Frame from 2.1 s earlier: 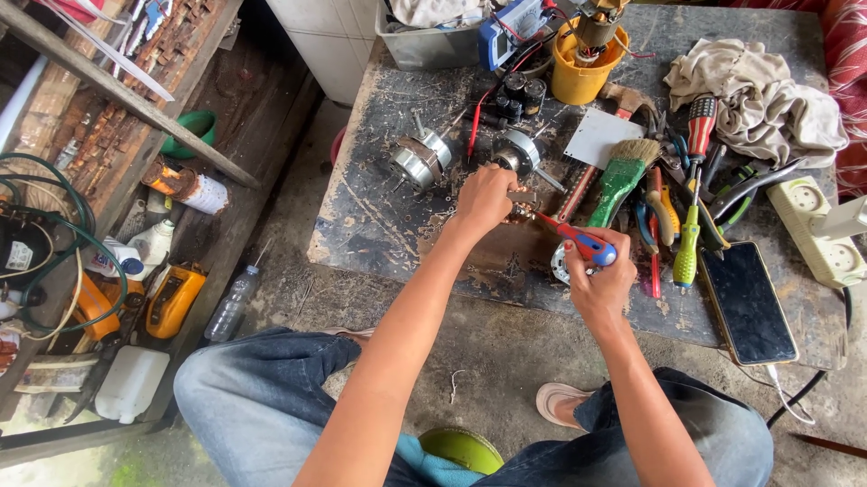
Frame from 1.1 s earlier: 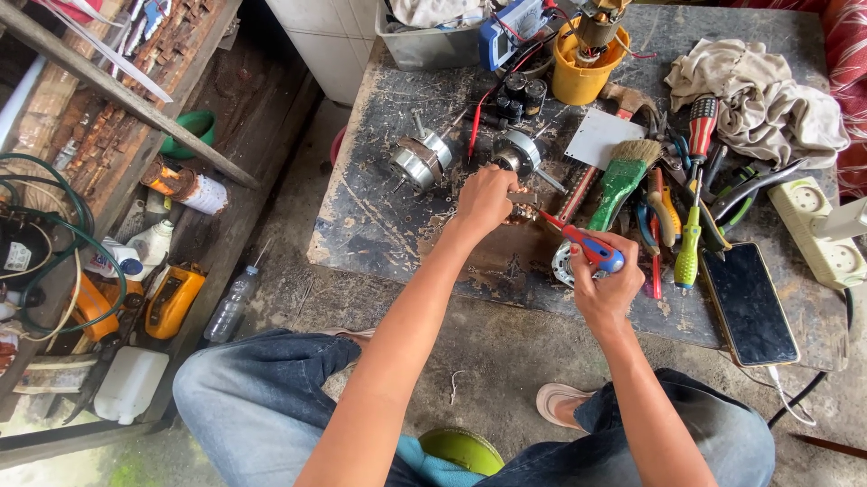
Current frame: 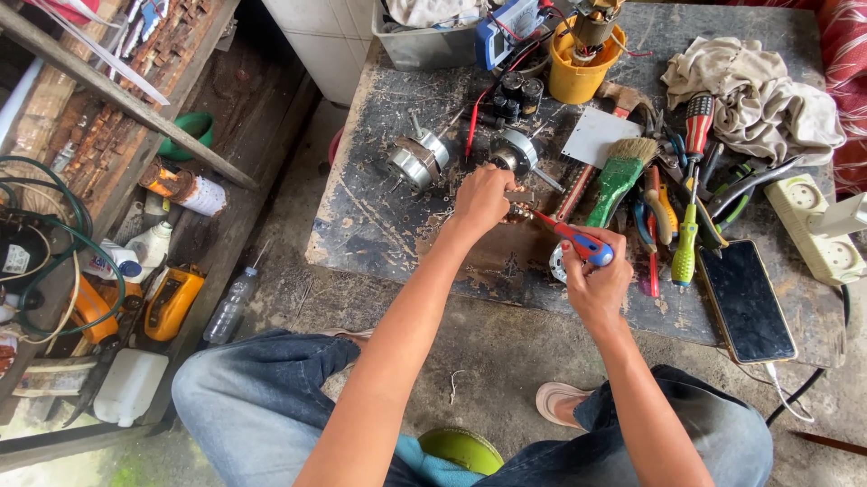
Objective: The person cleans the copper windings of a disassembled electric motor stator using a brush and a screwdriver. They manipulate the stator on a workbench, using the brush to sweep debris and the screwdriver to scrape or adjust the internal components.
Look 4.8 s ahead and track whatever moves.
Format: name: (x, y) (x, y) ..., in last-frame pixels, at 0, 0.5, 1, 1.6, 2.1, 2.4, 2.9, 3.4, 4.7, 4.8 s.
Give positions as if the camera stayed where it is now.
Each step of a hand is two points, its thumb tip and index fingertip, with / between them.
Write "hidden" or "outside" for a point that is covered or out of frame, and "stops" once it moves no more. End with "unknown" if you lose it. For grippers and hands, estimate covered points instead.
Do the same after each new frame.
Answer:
red and blue screwdriver: (570, 234) (571, 232) (574, 233) (569, 234) (570, 233) (572, 232) (595, 237) (581, 239) (574, 247) (564, 250)
motor stator with copper windings: (509, 207) (510, 205) (510, 206) (508, 206) (507, 206) (511, 207) (510, 212) (507, 215) (499, 232) (498, 232)
left hand: (499, 199)/(505, 202) (499, 200)/(507, 201) (497, 198)/(506, 202) (500, 198)/(505, 202) (497, 202)/(509, 200) (498, 209)/(517, 192) (496, 223)/(511, 206) (494, 227)/(508, 212) (510, 251)/(493, 218) (510, 251)/(493, 217)
right hand: (570, 242)/(589, 234) (569, 241)/(589, 233) (572, 239)/(591, 232) (573, 239)/(592, 231) (568, 239)/(589, 233) (564, 239)/(584, 230) (592, 241)/(609, 233) (579, 246)/(594, 235) (569, 252)/(586, 242) (558, 254)/(574, 243)

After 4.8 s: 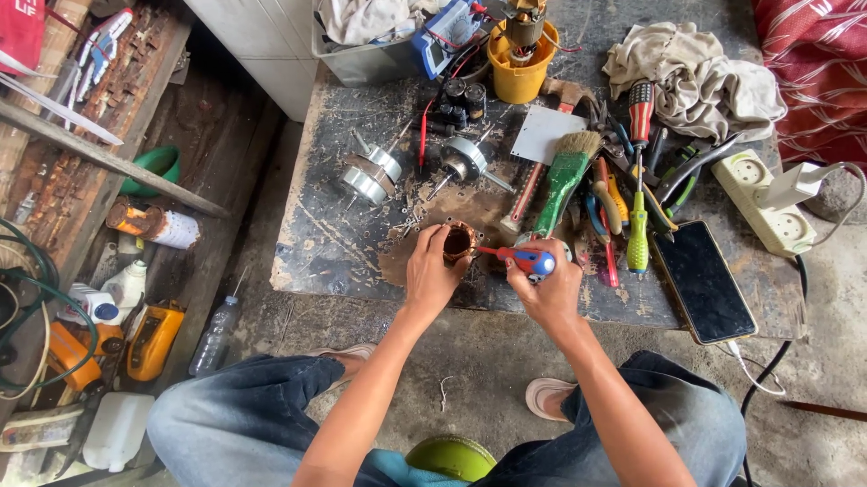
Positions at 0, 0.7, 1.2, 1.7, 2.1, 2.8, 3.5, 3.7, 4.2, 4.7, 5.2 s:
red and blue screwdriver: (515, 256) (520, 252) (519, 251) (517, 251) (517, 252) (519, 253) (531, 243) (528, 241) (518, 245) (524, 246) (517, 250)
left hand: (468, 259)/(448, 228) (470, 264)/(452, 245) (467, 264)/(450, 250) stops
right hand: (509, 260)/(524, 247) (520, 254)/(536, 244) (518, 254)/(534, 245) (520, 253)/(535, 243) (518, 253)/(531, 243) (517, 254)/(532, 243) (534, 240)/(544, 242) (533, 239)/(542, 239) (521, 246)/(531, 239) (527, 246)/(538, 241) (517, 252)/(531, 242)

